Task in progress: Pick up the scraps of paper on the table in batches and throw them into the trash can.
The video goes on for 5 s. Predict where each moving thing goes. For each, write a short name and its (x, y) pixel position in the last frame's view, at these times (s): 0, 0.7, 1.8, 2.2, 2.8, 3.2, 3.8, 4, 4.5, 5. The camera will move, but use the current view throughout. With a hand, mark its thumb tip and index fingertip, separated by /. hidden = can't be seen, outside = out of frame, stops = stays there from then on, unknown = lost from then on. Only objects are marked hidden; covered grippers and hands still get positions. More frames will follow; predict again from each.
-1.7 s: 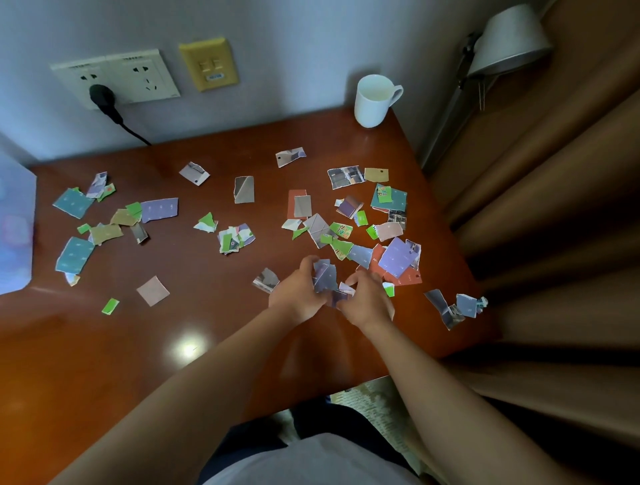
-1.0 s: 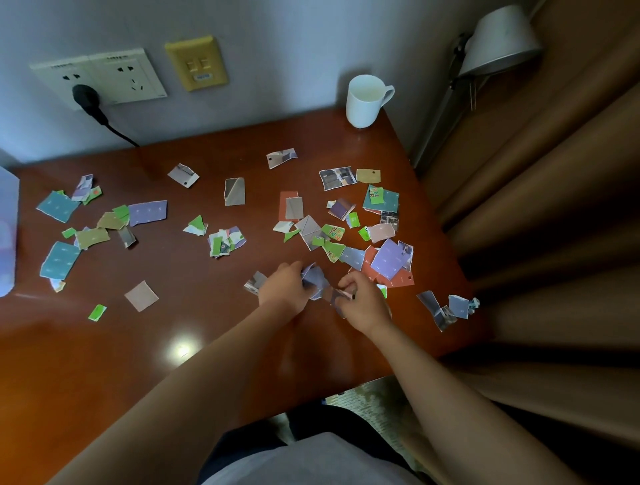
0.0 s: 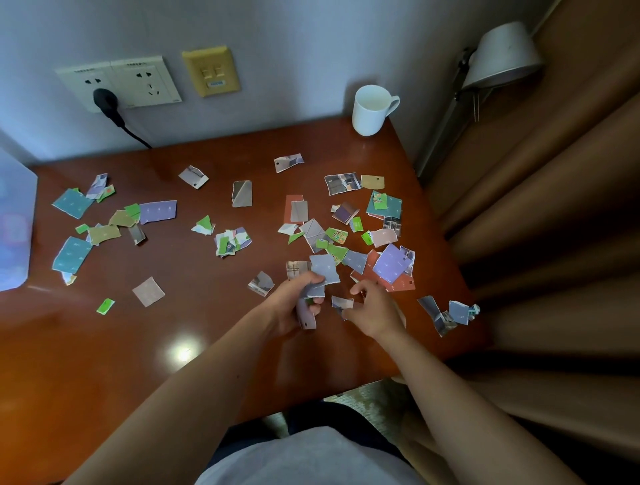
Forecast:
bunch of grey-blue paper scraps: (314, 276) (313, 281) (111, 333) outside outside outside outside outside outside hidden
bunch of dark purple and green paper scraps: (357, 298) (346, 299) (148, 316) outside outside outside outside outside hidden hidden
left hand: (325, 281)/(327, 282) (320, 286)/(320, 287) (117, 340)/(126, 322) outside outside outside outside outside outside outside
right hand: (341, 311)/(350, 293) (341, 309)/(353, 300) (149, 312)/(128, 320) outside outside outside outside outside outside outside

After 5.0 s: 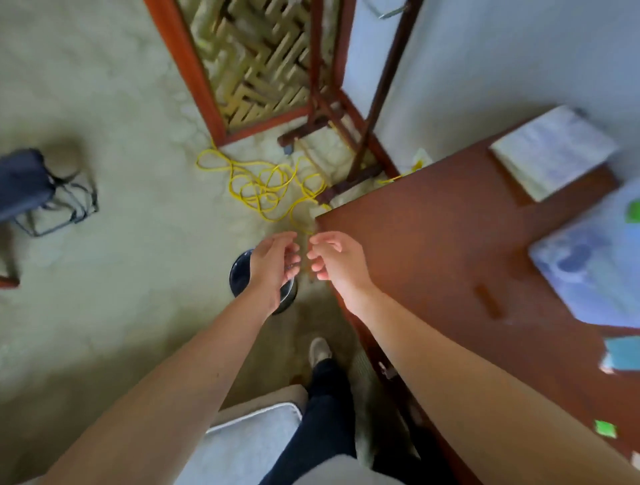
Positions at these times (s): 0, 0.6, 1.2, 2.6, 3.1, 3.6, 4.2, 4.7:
small green paper scrap: (605, 429) (605, 429) hidden (598, 428) hidden hidden outside hidden
pink paper scrap: outside outside hidden (639, 475) (633, 472) (634, 474) outside hidden
left hand: (291, 241)/(296, 239) (557, 322)/(584, 326) outside (612, 442)/(605, 423) (609, 441)/(603, 434) (611, 440)/(607, 433) outside outside
right hand: (318, 252)/(310, 246) (591, 364)/(588, 350) outside outside (637, 473)/outside (637, 473)/outside outside outside

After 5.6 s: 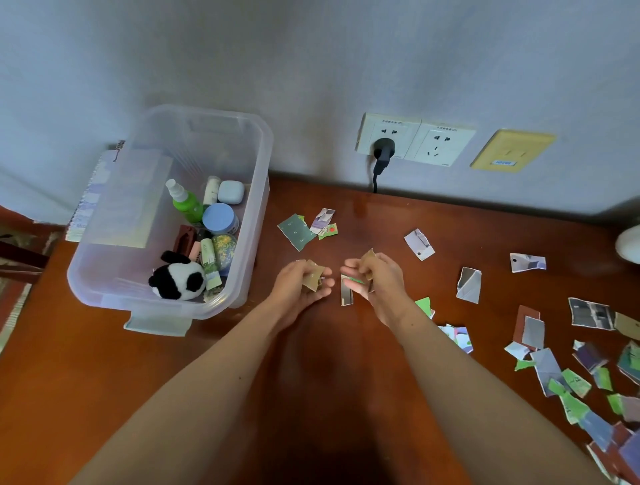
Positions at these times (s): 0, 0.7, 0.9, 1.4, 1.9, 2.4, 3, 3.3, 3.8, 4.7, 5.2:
bunch of tan and green paper scraps: (313, 277) (315, 276) (319, 279) (331, 272) (359, 283) (356, 279) (336, 298) (293, 332) (157, 463) outside outside
purple dotted paper scrap: (381, 277) (381, 277) (381, 277) (379, 277) (376, 277) (378, 279) (377, 320) (333, 353) (206, 444) outside (91, 473)
left hand: (314, 269)/(319, 267) (322, 281)/(314, 275) (322, 281)/(314, 281) (327, 279)/(335, 262) (360, 270)/(354, 262) (359, 283)/(354, 273) (333, 303)/(341, 298) (292, 332)/(294, 339) (155, 449)/(161, 465) outside outside
right hand: (360, 271)/(361, 265) (343, 288)/(343, 270) (340, 278)/(347, 280) (371, 278)/(376, 257) (380, 283)/(378, 258) (380, 274)/(389, 269) (375, 317)/(369, 303) (329, 348)/(316, 328) (194, 439)/(172, 428) outside (77, 472)/(75, 472)

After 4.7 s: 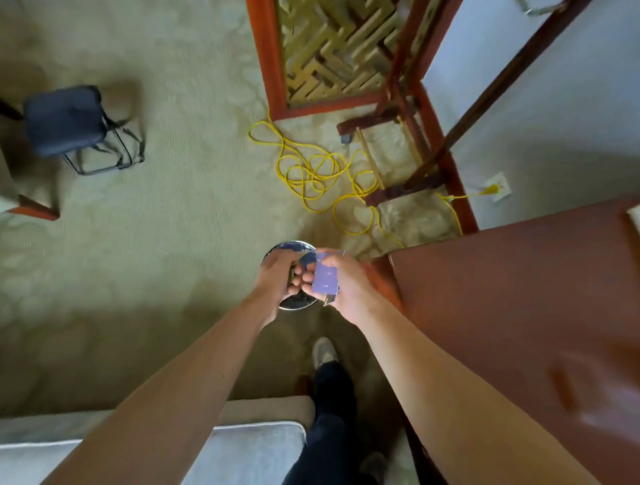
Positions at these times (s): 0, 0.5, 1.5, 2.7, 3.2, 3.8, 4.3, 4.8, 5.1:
purple dotted paper scrap: (326, 274) (305, 282) hidden hidden hidden hidden hidden hidden hidden
left hand: (297, 263)/(299, 269) (284, 274)/(289, 274) (315, 271)/(319, 276) outside outside outside outside outside outside
right hand: (322, 266)/(314, 262) (299, 268)/(298, 266) (333, 289)/(334, 281) outside outside outside outside outside outside

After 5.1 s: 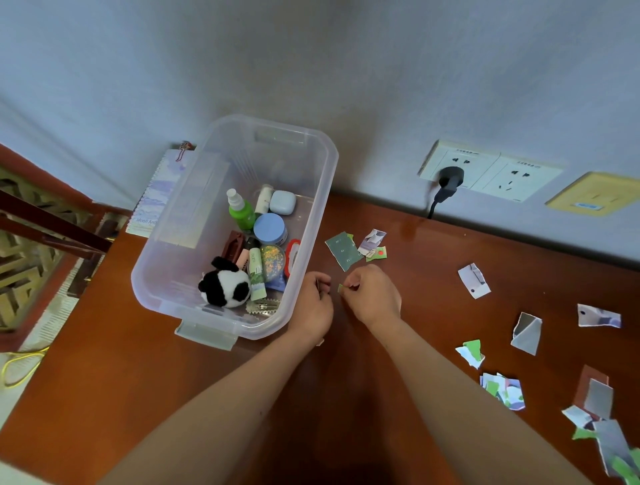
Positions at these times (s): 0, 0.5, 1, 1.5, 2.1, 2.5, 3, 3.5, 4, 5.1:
teal dotted paper scrap: (321, 289) (343, 261) hidden hidden hidden (343, 263) (331, 272) (328, 290) (314, 339) (400, 358)
teal dotted paper scrap: (343, 251) (343, 251) (352, 243) (356, 253) (361, 263) (343, 261) hidden hidden hidden (399, 350)
bunch of lilac and green paper scraps: (373, 245) (373, 245) (371, 245) (383, 251) (379, 254) (387, 260) (356, 243) (364, 279) hidden (443, 372)
left hand: (321, 297)/(331, 282) (352, 263)/(349, 249) (356, 252)/(344, 222) (351, 258)/(337, 230) (361, 253)/(349, 245) (346, 261)/(345, 262) (332, 273)/(344, 262) (328, 290)/(340, 285) (320, 338)/(309, 319) (398, 342)/(403, 333)
right hand: (346, 286)/(344, 289) (392, 263)/(386, 260) (369, 243)/(384, 231) (391, 247)/(393, 243) (381, 256)/(381, 248) (387, 260)/(387, 253) (347, 246)/(354, 239) (362, 272)/(364, 271) (364, 340)/(353, 330) (435, 356)/(431, 357)

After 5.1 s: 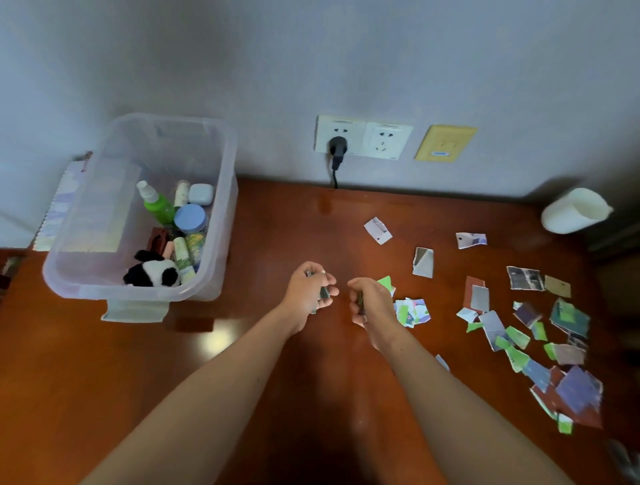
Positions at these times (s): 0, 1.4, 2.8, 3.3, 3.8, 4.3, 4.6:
teal dotted paper scrap: (321, 295) (367, 296) (318, 346) (128, 479) outside outside outside
teal dotted paper scrap: (323, 293) (369, 293) (318, 340) (123, 472) outside outside outside
bunch of lilac and green paper scraps: (360, 301) (409, 285) (361, 324) (183, 407) outside outside outside
green and white paper scraps: (386, 285) (408, 282) (360, 319) (181, 401) outside outside outside
left hand: (321, 287)/(322, 276) (382, 279)/(381, 273) (326, 316)/(326, 317) (127, 436)/(123, 454) outside outside outside
right hand: (352, 291)/(349, 291) (411, 281)/(404, 282) (348, 303)/(352, 313) (156, 393)/(160, 408) outside outside outside

